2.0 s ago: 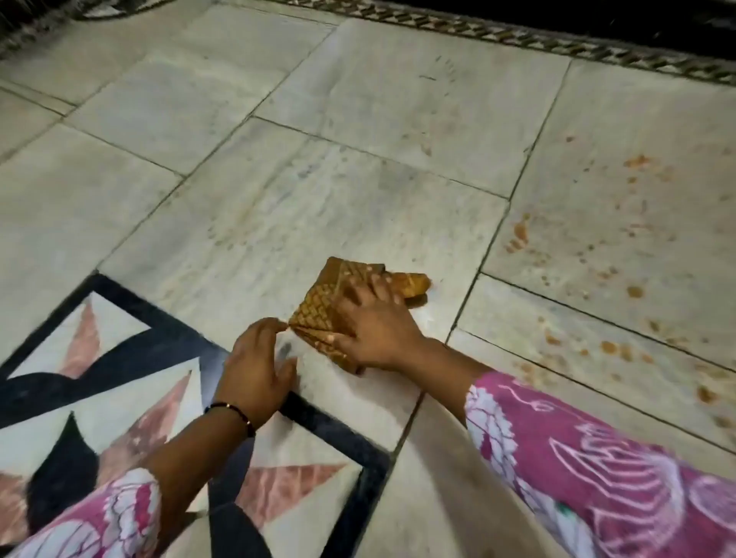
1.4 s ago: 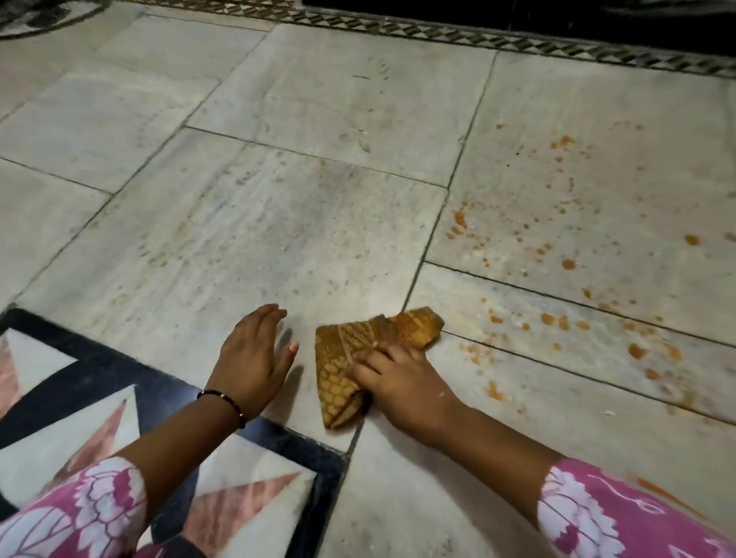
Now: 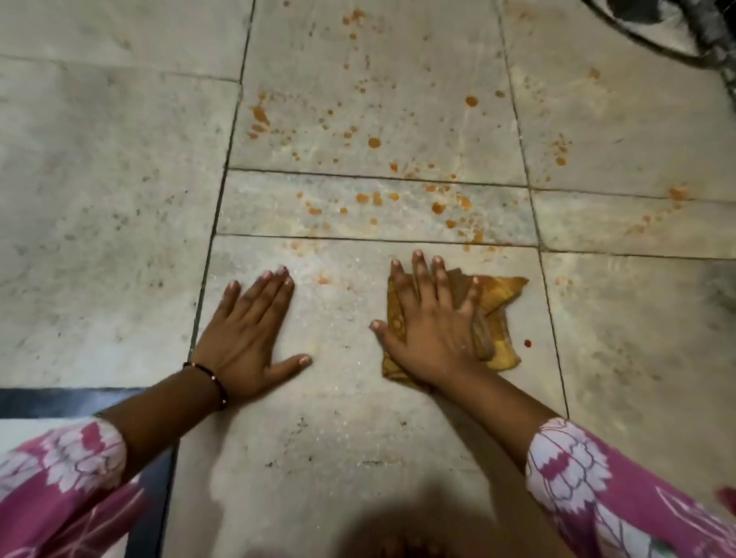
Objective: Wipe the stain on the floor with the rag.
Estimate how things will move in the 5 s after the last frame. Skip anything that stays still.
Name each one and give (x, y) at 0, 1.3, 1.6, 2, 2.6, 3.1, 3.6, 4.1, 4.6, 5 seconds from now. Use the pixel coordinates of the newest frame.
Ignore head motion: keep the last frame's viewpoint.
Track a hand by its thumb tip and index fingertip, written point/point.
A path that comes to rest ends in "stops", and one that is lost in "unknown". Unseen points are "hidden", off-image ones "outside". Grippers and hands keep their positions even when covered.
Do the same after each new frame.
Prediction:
mustard-yellow patterned rag: (451, 324) (461, 373) (526, 320) (501, 357) (444, 339) (357, 238) (380, 206) (393, 228) (393, 258) (407, 223)
left hand: (309, 349)/(286, 281) (305, 331)/(278, 272) (302, 334)/(277, 274) (299, 329)/(277, 271) (264, 317)/(245, 265) (260, 315)/(238, 262) (261, 311)/(238, 260) (271, 305)/(240, 256) stops
right hand: (376, 317)/(401, 256) (420, 399)/(415, 339) (473, 306)/(494, 260) (459, 369)/(459, 315) (406, 364)/(397, 318) (319, 262)/(299, 223) (336, 210)/(324, 172) (351, 235)/(338, 195) (348, 270)/(334, 228) (361, 219)/(355, 181)

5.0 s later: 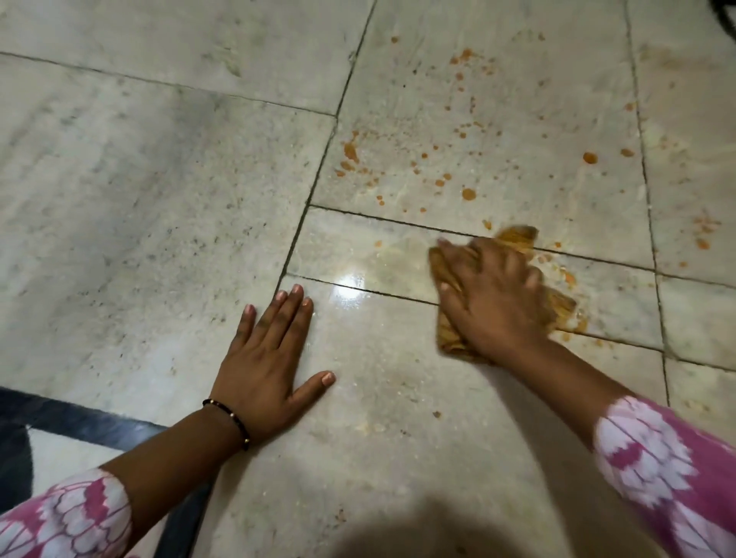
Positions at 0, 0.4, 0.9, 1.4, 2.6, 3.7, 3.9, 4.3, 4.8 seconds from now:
mustard-yellow patterned rag: (497, 296) (436, 293) (476, 301) (411, 276) (635, 354) (664, 340) (563, 371) (643, 428) (700, 469)
left hand: (331, 366)/(307, 300) (330, 368)/(308, 300) (333, 366)/(309, 302) (327, 410)/(301, 291) (439, 398)/(451, 320) (439, 398)/(454, 321) (438, 399)/(453, 321) (495, 410)/(498, 324) (502, 394)/(509, 318)
right hand: (442, 282)/(442, 237) (388, 293)/(372, 250) (429, 304)/(415, 263) (370, 278)/(356, 241) (573, 325)/(579, 287) (615, 298)/(623, 269) (502, 348)/(505, 309) (579, 389)/(597, 352) (638, 412)/(661, 382)

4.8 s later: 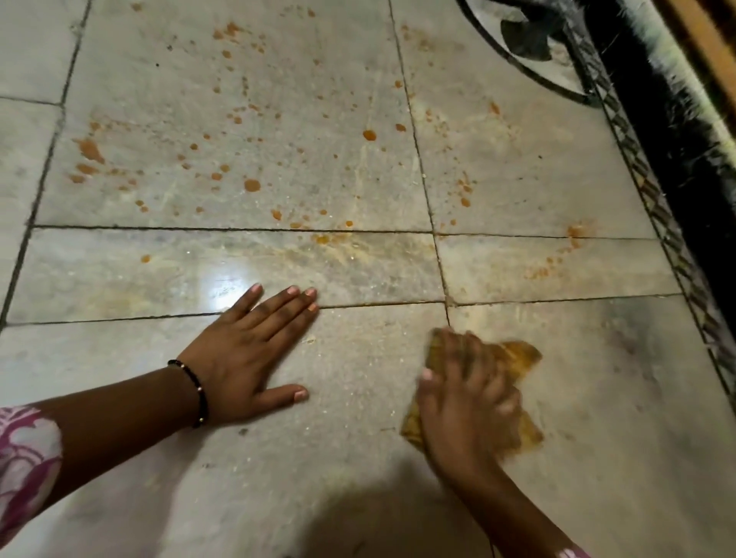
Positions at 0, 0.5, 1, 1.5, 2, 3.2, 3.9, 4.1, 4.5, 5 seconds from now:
mustard-yellow patterned rag: (474, 395) (460, 381) (406, 356) (373, 323) (360, 320) (336, 358) (216, 334) (125, 272) (153, 257) (172, 252)
left hand: (309, 387)/(311, 307) (309, 388)/(311, 308) (233, 369)/(226, 293) (234, 373)/(228, 292) (234, 369)/(228, 291) (233, 368)/(229, 288) (73, 337)/(46, 262) outside (7, 308)/outside (64, 287)/outside
right hand: (426, 363)/(446, 329) (411, 362)/(428, 334) (355, 340)/(369, 305) (319, 316)/(321, 281) (303, 316)/(303, 278) (274, 333)/(279, 283) (174, 358)/(165, 311) (77, 296)/(68, 273) (77, 302)/(83, 238) (134, 289)/(103, 252)

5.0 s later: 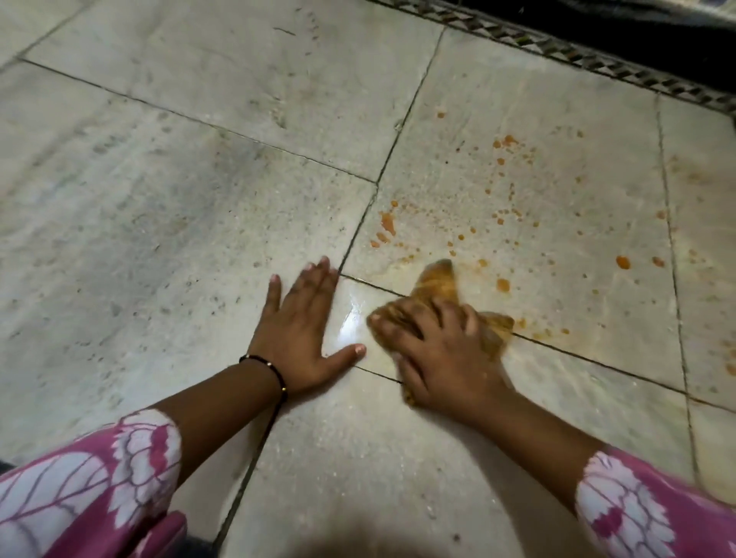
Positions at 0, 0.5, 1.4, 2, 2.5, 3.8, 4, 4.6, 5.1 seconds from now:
mustard-yellow patterned rag: (439, 334) (474, 352) (571, 373) (579, 335) (588, 347) (515, 305) (558, 395) (640, 446) (475, 296)
left hand: (362, 339)/(330, 264) (357, 350)/(337, 278) (413, 388)/(409, 319) (410, 388)/(409, 320) (411, 388)/(411, 321) (410, 389)/(405, 324) (416, 392)/(414, 315) (430, 282)/(410, 205) (326, 222)/(302, 179)
right hand: (400, 354)/(383, 313) (425, 357)/(421, 316) (526, 375)/(518, 332) (535, 310)/(549, 275) (541, 322)/(548, 287) (467, 305)/(471, 265) (519, 425)/(498, 366) (603, 407)/(583, 363) (527, 215)/(502, 222)

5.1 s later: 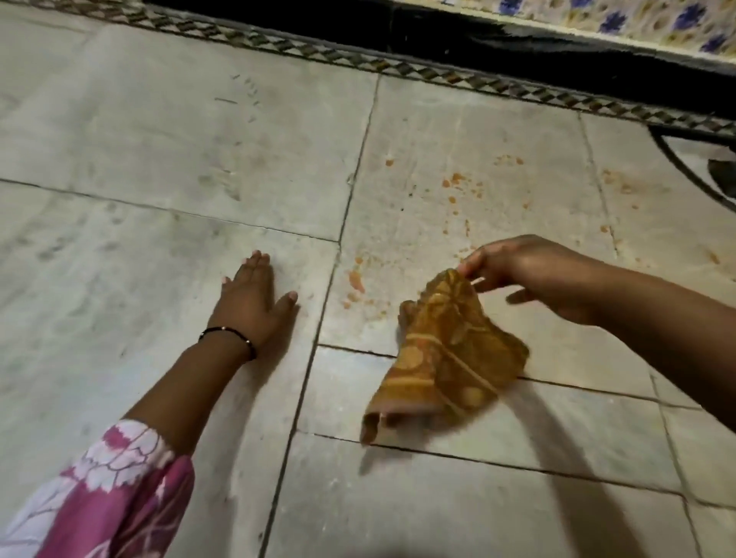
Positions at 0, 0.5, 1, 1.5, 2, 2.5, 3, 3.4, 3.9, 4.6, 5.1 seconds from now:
mustard-yellow patterned rag: (449, 357) (392, 337) (427, 307) (424, 314) (461, 313) (467, 334) (432, 362) (370, 291) (344, 282) (510, 386) (578, 383)
left hand: (294, 292)/(264, 252) (302, 304)/(273, 266) (301, 303)/(272, 266) (306, 310)/(273, 268) (314, 315)/(275, 269) (303, 307)/(275, 269) (297, 309)/(273, 272) (299, 310)/(273, 271) (296, 308)/(273, 273) (334, 321)/(318, 275) (413, 351)/(408, 300)
right hand: (483, 273)/(460, 282) (376, 320)/(421, 277) (418, 290)/(432, 251) (412, 301)/(416, 260) (451, 302)/(456, 262) (447, 330)/(461, 287) (413, 366)/(411, 313) (353, 290)/(345, 255) (323, 306)/(317, 247) (484, 386)/(497, 336) (555, 368)/(587, 337)

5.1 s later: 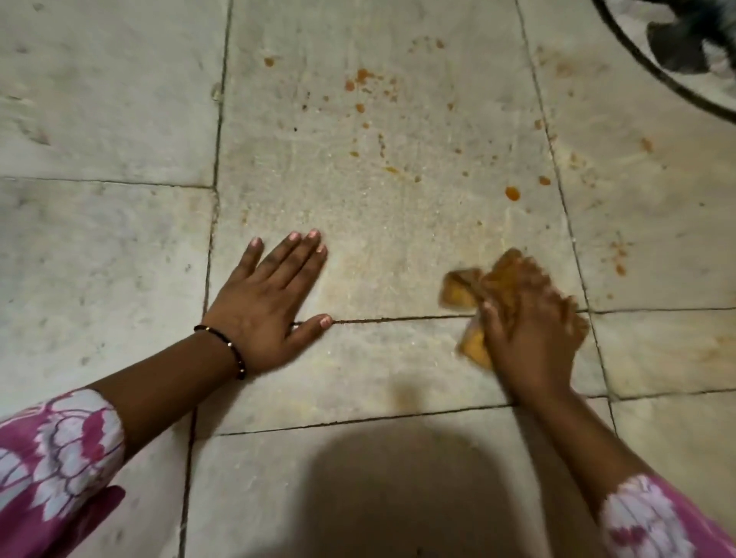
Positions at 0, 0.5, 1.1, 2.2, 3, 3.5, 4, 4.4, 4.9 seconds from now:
mustard-yellow patterned rag: (512, 311) (589, 335) (646, 360) (697, 358) (596, 295) (583, 280) (581, 320) (619, 258) outside
left hand: (329, 312)/(317, 249) (334, 316)/(319, 253) (528, 357)/(507, 295) (521, 357)/(499, 283) (524, 357)/(501, 282) (523, 358)/(499, 283) (522, 358)/(501, 283) (524, 358)/(501, 285) (654, 350)/(626, 279)
right hand: (488, 299)/(521, 258) (573, 349)/(551, 296) (603, 389)/(593, 337) (655, 369)/(660, 313) (555, 299)/(577, 244) (549, 282)/(567, 228) (554, 338)/(546, 277) (589, 252)/(622, 218) outside

